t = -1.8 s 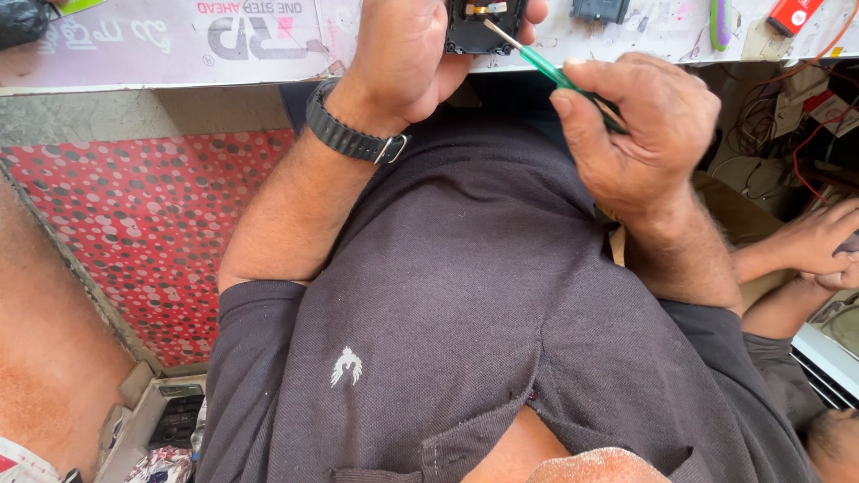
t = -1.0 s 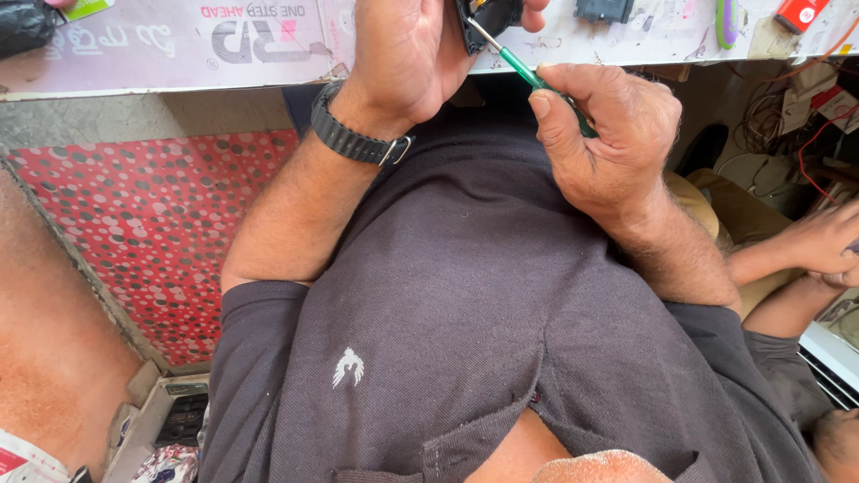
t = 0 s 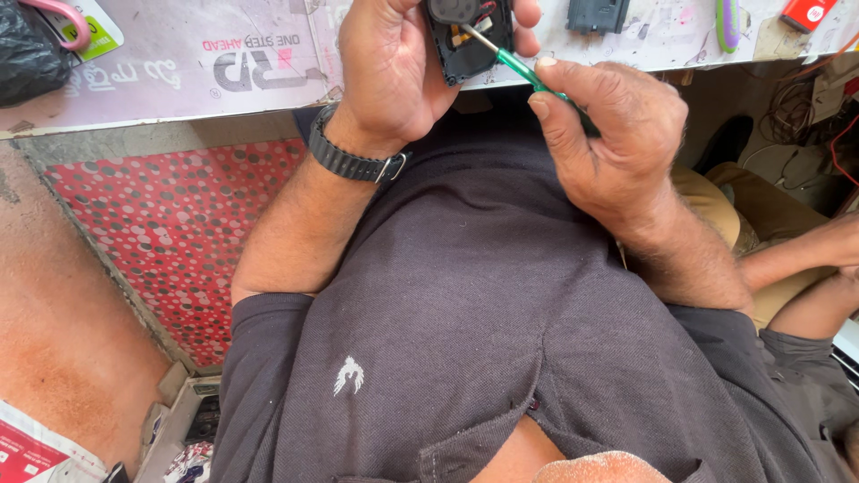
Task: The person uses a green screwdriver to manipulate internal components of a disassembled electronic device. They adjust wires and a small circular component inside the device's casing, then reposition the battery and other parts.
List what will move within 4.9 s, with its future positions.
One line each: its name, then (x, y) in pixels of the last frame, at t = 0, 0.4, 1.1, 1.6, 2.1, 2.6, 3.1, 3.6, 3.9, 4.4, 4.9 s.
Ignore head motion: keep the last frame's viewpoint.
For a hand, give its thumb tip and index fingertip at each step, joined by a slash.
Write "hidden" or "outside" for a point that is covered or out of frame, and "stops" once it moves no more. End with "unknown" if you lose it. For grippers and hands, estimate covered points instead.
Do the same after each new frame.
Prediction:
green screwdriver: (529, 75) (534, 64) (537, 62) (537, 60) (540, 59) (539, 59) (538, 59) (541, 63) (539, 63) (538, 63) (546, 61)
left hand: outside outside/(488, 21) outside/(491, 17) outside/(465, 9) outside/(467, 9) outside/(463, 8) outside/(476, 13) outside/(495, 16) outside/(500, 14) outside/(502, 10) outside/(492, 6)
right hand: (535, 99)/(549, 75) (542, 86)/(557, 58) (540, 85)/(555, 58) (549, 77)/(553, 56) (553, 69)/(547, 43) (553, 66)/(548, 46) (550, 65)/(548, 47) (561, 65)/(548, 45) (562, 65)/(546, 48) (563, 61)/(546, 58) (562, 69)/(563, 49)

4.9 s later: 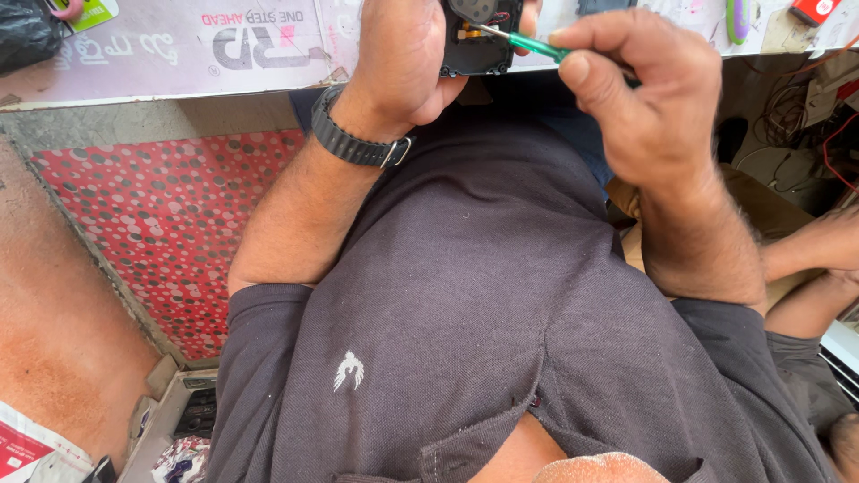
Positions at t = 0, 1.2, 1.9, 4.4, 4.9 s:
green screwdriver: (552, 52) (533, 75) (536, 73) hidden hidden
disassembled black phone: (481, 23) (469, 19) (472, 19) (485, 4) (491, 10)
right hand: (568, 61)/(569, 40) (543, 87)/(549, 67) (546, 90)/(552, 70) unknown

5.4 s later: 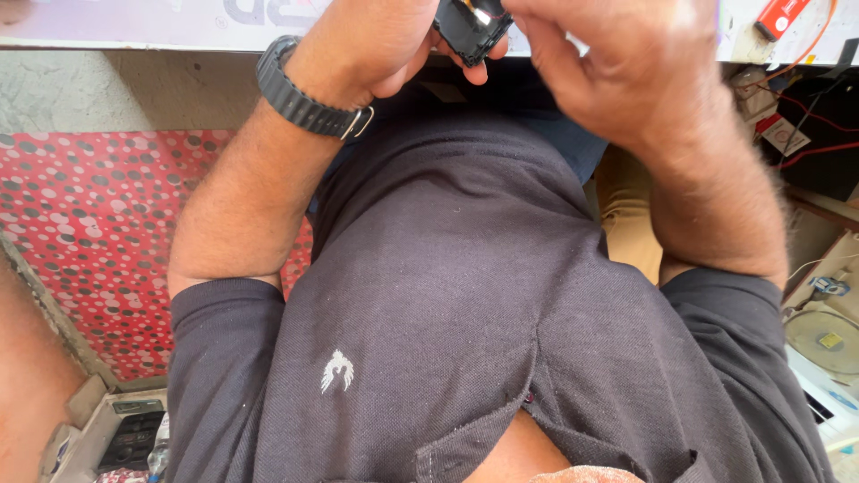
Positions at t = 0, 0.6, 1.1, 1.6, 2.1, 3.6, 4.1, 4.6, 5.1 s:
disassembled black phone: (475, 19) (481, 23) (490, 31) (497, 30) (490, 30) (520, 17) (515, 21) (508, 27) (508, 31)
left hand: outside outside/(516, 1) (459, 6)/(467, 12) (491, 9)/(501, 39) outside/(495, 12) (496, 1)/(502, 36) (489, 16)/(498, 34) (485, 23)/(501, 33) (493, 29)/(489, 30)

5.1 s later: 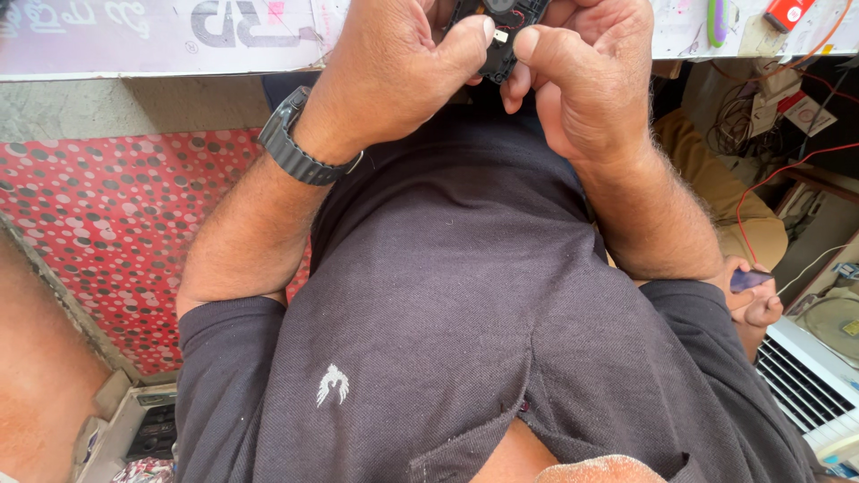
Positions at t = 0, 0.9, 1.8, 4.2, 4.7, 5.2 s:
disassembled black phone: (498, 27) (501, 32) (489, 33) outside outside outside
left hand: (482, 26)/(478, 26) (480, 28)/(466, 57) (484, 41)/(466, 45) outside outside outside
right hand: (529, 36)/(529, 18) (517, 42)/(515, 25) (524, 61)/(515, 40) unknown

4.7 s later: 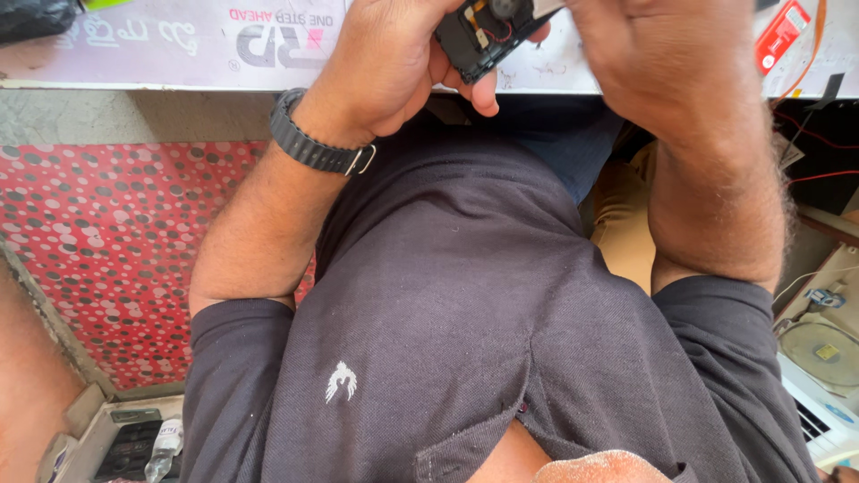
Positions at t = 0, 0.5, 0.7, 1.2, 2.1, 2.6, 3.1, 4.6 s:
disassembled black phone: (494, 23) (513, 28) (514, 11) (497, 28) (500, 40) (496, 34) (455, 26) (468, 58)
left hand: outside/(516, 1) outside/(502, 10) outside/(493, 9) (487, 83)/outside (487, 91)/outside (443, 6)/outside outside outside/(496, 22)
right hand: outside/(596, 6) (576, 61)/outside (557, 62)/outside (474, 102)/(560, 47) (463, 126)/(556, 68) (446, 132)/(547, 55) (504, 69)/(554, 28) (508, 72)/(532, 23)

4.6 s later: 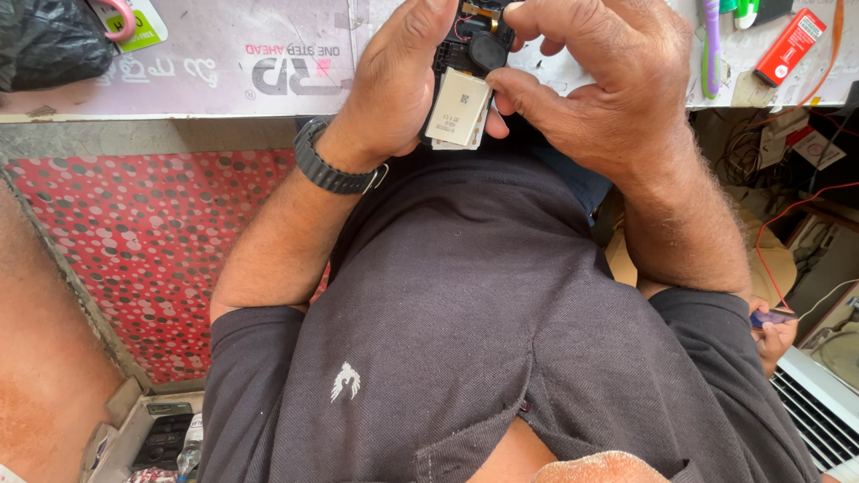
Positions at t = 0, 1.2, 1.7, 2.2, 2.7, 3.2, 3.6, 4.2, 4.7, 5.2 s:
left hand: outside/(496, 28) (471, 56)/(515, 26) (450, 1)/(512, 34) (446, 11)/outside (448, 12)/outside (449, 8)/outside outside/(513, 17) outside/(510, 29) (447, 5)/(513, 37) (444, 7)/(511, 46)
right hand: (509, 75)/(528, 28) (570, 15)/(560, 0) (587, 1)/outside (547, 38)/(577, 28) (560, 24)/outside (565, 3)/outside outside (555, 13)/(566, 9) outside/(588, 23) (573, 12)/(589, 19)

